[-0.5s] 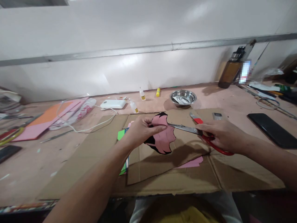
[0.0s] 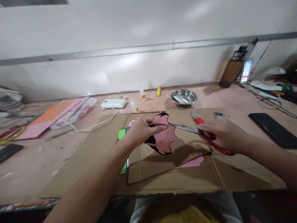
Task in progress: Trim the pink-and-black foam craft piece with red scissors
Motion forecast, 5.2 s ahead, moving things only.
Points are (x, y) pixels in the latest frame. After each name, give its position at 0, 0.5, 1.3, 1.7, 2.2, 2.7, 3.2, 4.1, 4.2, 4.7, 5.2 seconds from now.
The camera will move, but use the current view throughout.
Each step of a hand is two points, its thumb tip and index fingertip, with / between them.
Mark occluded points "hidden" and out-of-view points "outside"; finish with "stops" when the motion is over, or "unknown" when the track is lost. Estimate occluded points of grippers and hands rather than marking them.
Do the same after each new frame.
pink-and-black foam craft piece: (161, 135) (161, 135) (162, 135) (167, 132) (166, 128) (155, 120) stops
red-handled scissors: (202, 133) (202, 132) (202, 133) (192, 119) (189, 125) (193, 129) stops
left hand: (167, 128)/(164, 131) (167, 126)/(163, 132) (167, 128)/(165, 131) (169, 121)/(165, 122) (169, 125)/(165, 129) (159, 115)/(156, 116) (159, 116)/(156, 116) (160, 116)/(157, 116) stops
right hand: (206, 135)/(202, 137) (206, 134)/(201, 135) (207, 136)/(202, 136) (181, 132)/(183, 120) (182, 130)/(179, 123) (198, 130)/(188, 129) (197, 130)/(191, 129) (196, 131)/(190, 130) (197, 131)/(190, 130) (197, 131)/(192, 133) (196, 132)/(188, 129)

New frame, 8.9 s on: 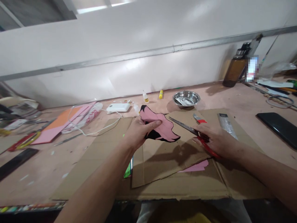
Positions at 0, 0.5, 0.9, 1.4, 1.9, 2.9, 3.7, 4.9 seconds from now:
pink-and-black foam craft piece: (159, 125) (157, 125) (158, 125) (158, 125) (158, 122) (149, 116) (161, 120) (174, 113)
red-handled scissors: (197, 133) (197, 134) (196, 134) (196, 133) (200, 124) (200, 122) (191, 112) (202, 114)
left hand: (163, 122)/(161, 123) (162, 120)/(159, 121) (163, 121)/(161, 121) (164, 120)/(161, 122) (159, 113)/(158, 113) (150, 110)/(147, 111) (163, 115)/(158, 115) (168, 125)/(168, 123)
right hand: (198, 135)/(192, 136) (199, 136)/(192, 132) (199, 135)/(192, 132) (197, 135)/(192, 134) (194, 130)/(191, 122) (200, 128)/(195, 119) (177, 119)/(182, 110) (187, 118)/(192, 112)

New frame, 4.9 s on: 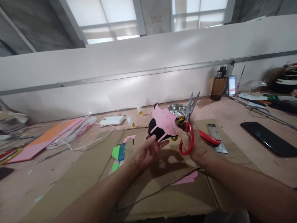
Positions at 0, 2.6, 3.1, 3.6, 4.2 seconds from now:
pink-and-black foam craft piece: (163, 123) (137, 118) stops
red-handled scissors: (187, 123) hidden (176, 141) stops
left hand: (158, 135)/(158, 133) (141, 121)/(135, 111) (141, 121)/(137, 116) (140, 121)/(136, 112) (140, 120)/(136, 112)

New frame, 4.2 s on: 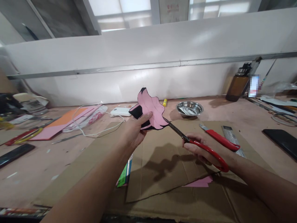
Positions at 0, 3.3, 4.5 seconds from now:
pink-and-black foam craft piece: (149, 111) (174, 127) (153, 112)
left hand: (153, 114)/(149, 106) (177, 133)/(176, 127) (157, 118)/(155, 115)

